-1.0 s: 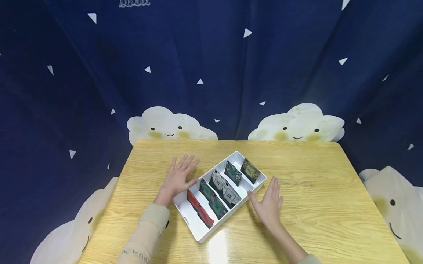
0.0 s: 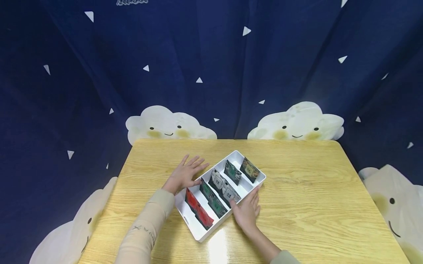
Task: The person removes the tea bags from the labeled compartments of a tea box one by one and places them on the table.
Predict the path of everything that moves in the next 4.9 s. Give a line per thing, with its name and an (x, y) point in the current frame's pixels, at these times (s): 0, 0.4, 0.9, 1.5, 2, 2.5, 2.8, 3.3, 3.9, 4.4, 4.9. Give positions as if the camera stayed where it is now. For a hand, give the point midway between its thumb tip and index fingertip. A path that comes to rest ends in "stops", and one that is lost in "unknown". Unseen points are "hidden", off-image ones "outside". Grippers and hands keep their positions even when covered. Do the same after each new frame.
white compartment tea box: (221, 195) (220, 194) (216, 191) (212, 190) (211, 189) (210, 189) (211, 189) (212, 190) (212, 193) stops
red tea bag: (205, 218) (205, 217) (207, 216) (211, 215) (214, 215) (217, 214) (219, 215) (222, 216) (223, 219) (223, 222) (222, 224)
red tea bag: (192, 200) (192, 200) (191, 202) (192, 206) (195, 208) (197, 211) (198, 213) (201, 216) (201, 219) (201, 223) (201, 223)
green tea bag: (217, 205) (218, 204) (218, 202) (218, 200) (219, 198) (219, 198) (220, 197) (222, 198) (223, 201) stops
green tea bag: (206, 190) (206, 190) (203, 188) (201, 189) (201, 191) (201, 192) (201, 194) (203, 196) (203, 199) stops
left hand: (207, 172) (207, 172) (202, 173) (199, 174) (196, 176) (194, 178) (194, 180) (195, 182) (194, 185) stops
right hand: (247, 193) (247, 191) (243, 184) (240, 177) (237, 173) (235, 170) unknown

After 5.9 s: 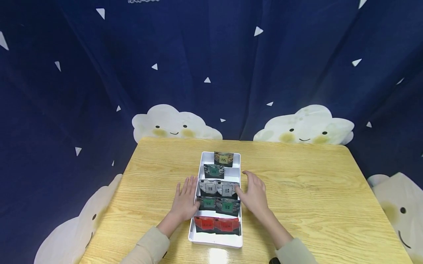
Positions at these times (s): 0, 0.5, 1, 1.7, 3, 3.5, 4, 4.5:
red tea bag: (227, 226) (227, 226) (227, 226) (225, 224) (227, 212) (248, 188) (254, 180) (251, 179)
right hand: (241, 178) (233, 196) (225, 217) (225, 218) (231, 204) (252, 181) (257, 172) (253, 170)

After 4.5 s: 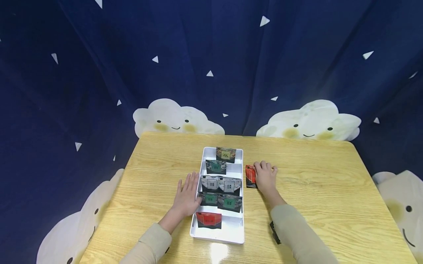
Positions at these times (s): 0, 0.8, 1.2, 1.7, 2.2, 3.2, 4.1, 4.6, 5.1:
right hand: (256, 167) (253, 168) (253, 167) (257, 162) (247, 163) (208, 208) (205, 215) (208, 214) (213, 211)

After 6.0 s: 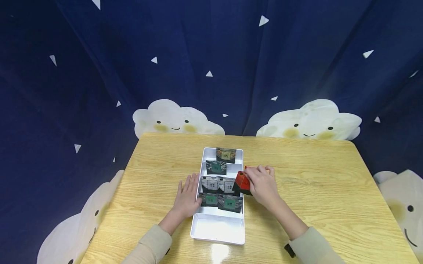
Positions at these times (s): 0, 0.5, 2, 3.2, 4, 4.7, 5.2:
red tea bag: (244, 183) (267, 181) (272, 180) (277, 181) stops
right hand: (247, 175) (270, 171) (273, 171) (252, 169) (228, 197) (229, 196) (230, 194)

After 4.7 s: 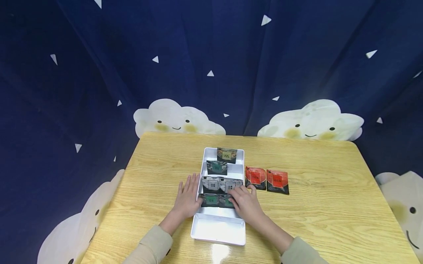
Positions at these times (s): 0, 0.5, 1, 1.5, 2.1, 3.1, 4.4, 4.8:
green tea bag: (228, 201) (228, 199) (237, 187) (279, 175) (306, 183) (298, 184) (302, 185) (302, 185)
right hand: (230, 196) (231, 195) (244, 181) (286, 169) (312, 175) (301, 175) (300, 168) (282, 164)

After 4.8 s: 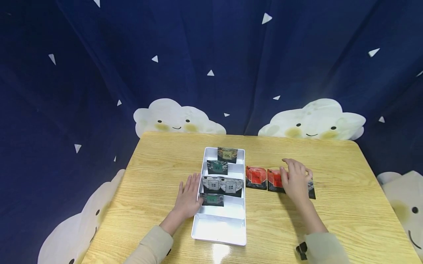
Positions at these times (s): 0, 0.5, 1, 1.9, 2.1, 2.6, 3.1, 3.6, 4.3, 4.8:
green tea bag: (213, 199) (213, 199) (213, 199) (213, 199) (210, 199) (211, 199) (217, 193) (238, 187) (294, 182) (323, 186)
right hand: (283, 164) (253, 172) (223, 187) (213, 194) (213, 194) (215, 193) (224, 189) (243, 180) (301, 172) (327, 175)

